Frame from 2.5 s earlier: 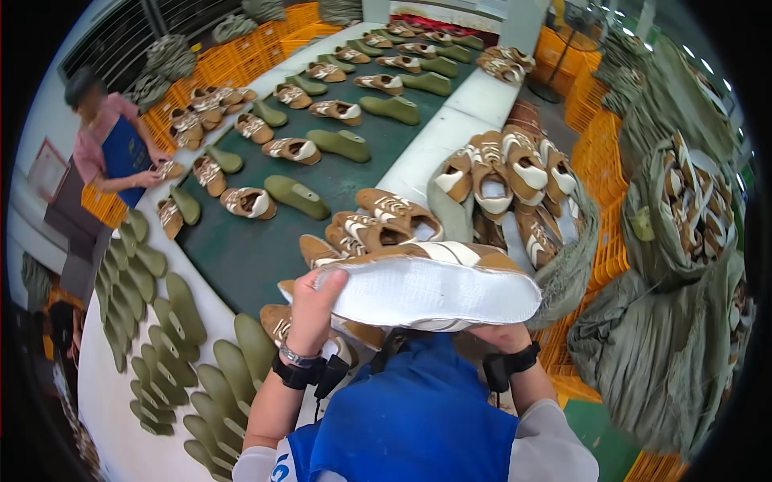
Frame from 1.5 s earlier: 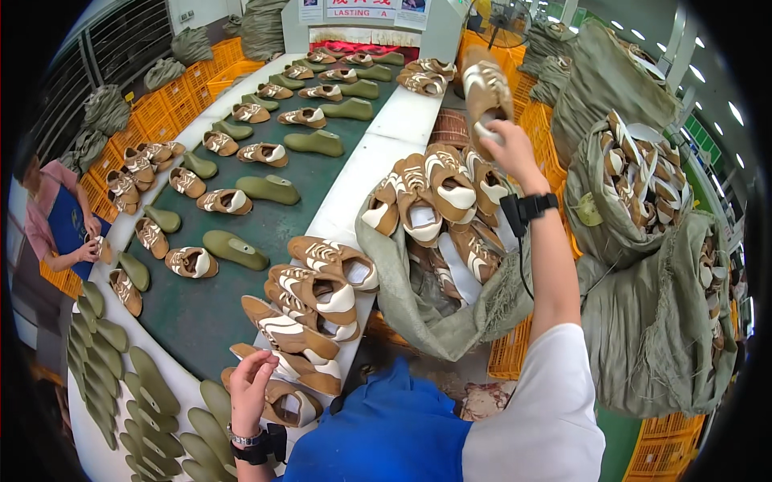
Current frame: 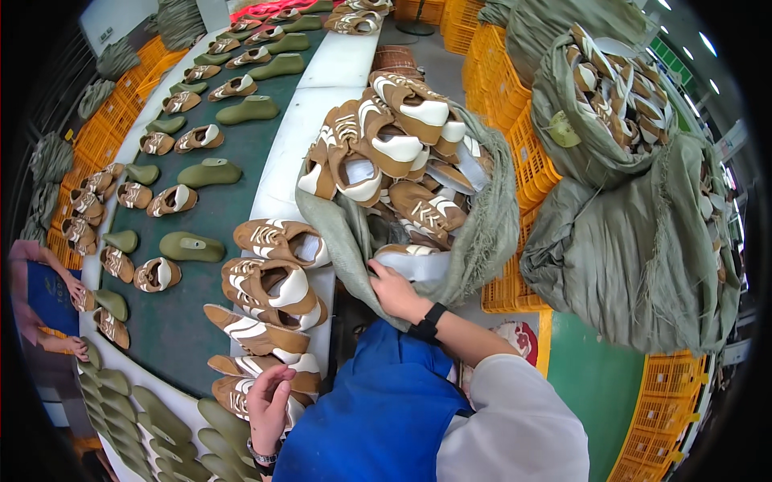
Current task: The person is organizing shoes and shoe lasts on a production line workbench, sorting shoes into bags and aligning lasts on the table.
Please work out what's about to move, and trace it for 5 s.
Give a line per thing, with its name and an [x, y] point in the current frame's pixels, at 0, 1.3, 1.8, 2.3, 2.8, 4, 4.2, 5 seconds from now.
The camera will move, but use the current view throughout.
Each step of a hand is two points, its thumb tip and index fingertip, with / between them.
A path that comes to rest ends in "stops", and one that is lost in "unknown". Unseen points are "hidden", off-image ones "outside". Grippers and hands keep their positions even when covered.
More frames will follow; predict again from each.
brown sneaker with white trim: [428, 210] [417, 260] [400, 238] [381, 250] [382, 243] stops
brown sneaker with white trim: hidden hidden hidden hidden [426, 265] [455, 347] outside [229, 398]
left hand: [287, 384]/[285, 366] [315, 381]/[312, 363] [319, 387]/[314, 370] [319, 386]/[311, 370] [327, 389]/[319, 373] [330, 402]/[319, 378] [347, 400]/[350, 369] [261, 374]/[265, 350]
right hand: [378, 286]/[371, 278] [436, 257]/[429, 243] [437, 240]/[434, 241] [419, 261]/[424, 243] [433, 273]/[446, 260] [522, 266]/[510, 263] [464, 302]/[446, 300] [308, 383]/[288, 333]

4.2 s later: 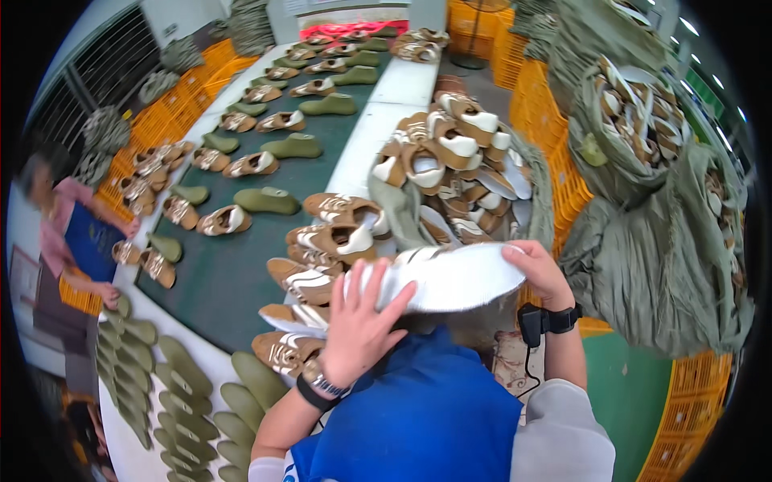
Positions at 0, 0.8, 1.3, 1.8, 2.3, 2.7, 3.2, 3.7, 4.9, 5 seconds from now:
brown sneaker with white trim: [440, 277] [311, 274] [476, 237] [470, 205] stops
brown sneaker with white trim: hidden hidden hidden hidden [523, 229] [527, 227] [523, 230] [471, 238] [533, 225] [551, 213]
left hand: [396, 334]/[411, 286] [318, 304]/[324, 290] [371, 326]/[375, 306] [374, 314]/[375, 297] [377, 309]/[377, 292] [388, 315]/[388, 297] [389, 319]/[389, 300] [388, 325]/[389, 306] [396, 329]/[398, 309] [398, 333]/[400, 311]
right hand: [504, 249]/[490, 253] [364, 312]/[354, 268] [500, 241]/[496, 235] [518, 232]/[515, 229] [534, 234]/[543, 240] [536, 243]/[543, 245] [535, 252]/[542, 251] [504, 255]/[499, 245] [563, 261]/[549, 252] [569, 267]/[552, 248]

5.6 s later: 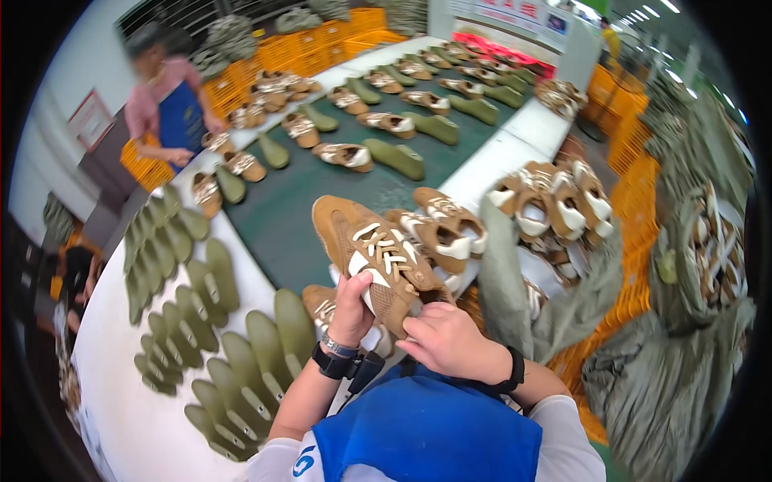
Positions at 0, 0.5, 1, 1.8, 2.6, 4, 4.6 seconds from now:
brown sneaker with white trim: [378, 261] [270, 288] [272, 293] [252, 303] [376, 225] [293, 185] [298, 182]
green plastic shoe last: [296, 328] [296, 328] [296, 328] [296, 328] [280, 310] [345, 180] [345, 180]
left hand: [369, 271]/[375, 244] [270, 294]/[263, 272] [286, 314]/[274, 299] [264, 322]/[255, 302] [272, 322]/[258, 303] [249, 373]/[238, 359] [286, 380]/[269, 361]
right hand: [405, 349]/[411, 331] [348, 341]/[344, 322] [315, 334]/[303, 297] [311, 359]/[303, 340] [406, 284]/[412, 268] [317, 202]/[310, 192] [410, 250]/[396, 238]

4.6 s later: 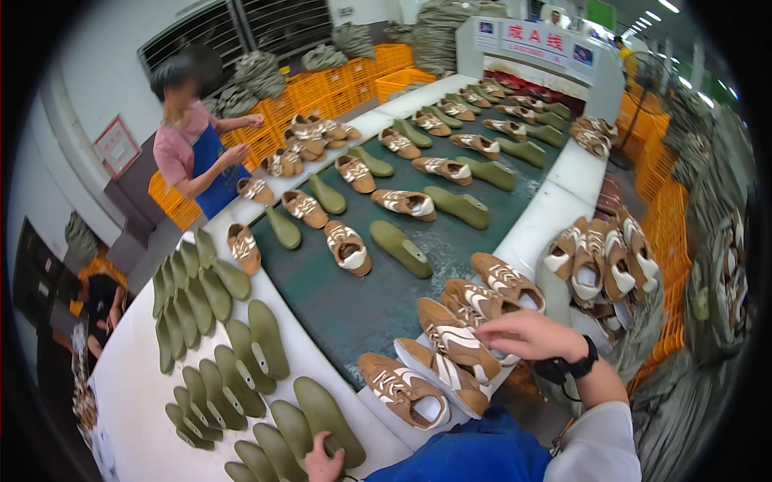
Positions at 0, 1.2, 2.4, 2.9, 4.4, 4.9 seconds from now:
brown sneaker with white trim: [442, 376] [441, 373] [358, 378] [316, 285] [327, 271] [327, 271]
brown sneaker with white trim: [456, 337] [456, 337] [456, 337] hidden [455, 345] [452, 366]
green plastic shoe last: [328, 421] [366, 284] stops
left hand: [343, 449]/[325, 430] [377, 400]/[372, 384] [381, 401]/[375, 384] [319, 454]/[310, 447] [432, 428]/[418, 396] [431, 427]/[426, 395]
right hand: [495, 344]/[480, 331] [470, 416]/[466, 384] [419, 424]/[409, 414] [330, 306]/[318, 294] [476, 380]/[473, 355] [479, 372]/[477, 354]

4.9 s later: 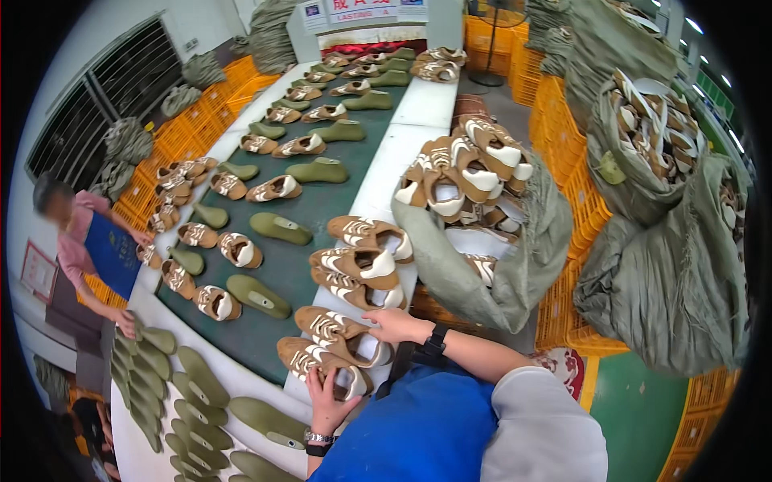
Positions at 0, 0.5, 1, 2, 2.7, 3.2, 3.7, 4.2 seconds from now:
brown sneaker with white trim: [341, 335] [324, 343] stops
brown sneaker with white trim: hidden hidden hidden [507, 216] [516, 196] [494, 260] [344, 356] [237, 438]
left hand: [359, 398]/[334, 370] [346, 409]/[327, 385] [344, 410]/[326, 385] [342, 416]/[324, 396] [346, 414]/[329, 392] [335, 378]/[311, 349] [281, 369]/[295, 373] [261, 462]/[265, 434]
right hand: [372, 330]/[363, 315] [474, 294]/[472, 286] [503, 283]/[506, 273] [502, 234]/[500, 229] [523, 229]/[525, 220] [562, 219]/[546, 217] [390, 276]/[366, 301] [307, 474]/[292, 470]

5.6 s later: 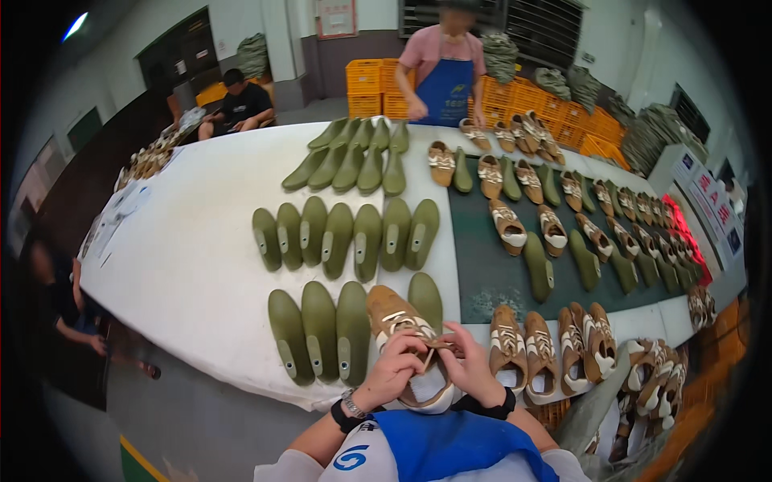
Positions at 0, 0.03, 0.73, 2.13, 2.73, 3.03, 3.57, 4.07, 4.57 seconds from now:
brown sneaker with white trim: [408, 345] [411, 343] [373, 331] [432, 325] [476, 241] [471, 222] stops
green plastic shoe last: [425, 299] [425, 299] [425, 316] [504, 264] stops
green plastic shoe last: [352, 331] [352, 331] [352, 331] [352, 331] [355, 324] [355, 325] [392, 315] [411, 319] [452, 322]
green plastic shoe last: [320, 330] [320, 330] [320, 330] [320, 330] [320, 330] [320, 330] [320, 330] [328, 327] [421, 320]
green plastic shoe last: [289, 336] [289, 336] [289, 336] [289, 336] [289, 336] [289, 336] [289, 336] [296, 327] [385, 330]
left hand: [418, 366]/[426, 361] [416, 366]/[427, 357] [351, 348]/[345, 318] [419, 339]/[417, 311] [357, 354]/[352, 337] [356, 355]/[352, 337] [394, 353]/[389, 334] [301, 337]/[286, 318] [390, 343]/[370, 318]
right hand: [444, 349]/[446, 326] [443, 350]/[444, 326] [423, 349]/[424, 331] [429, 383]/[427, 370] [482, 259]/[487, 251] [480, 257]/[476, 242] [404, 361]/[400, 333] [419, 345]/[409, 324] [437, 349]/[441, 321]

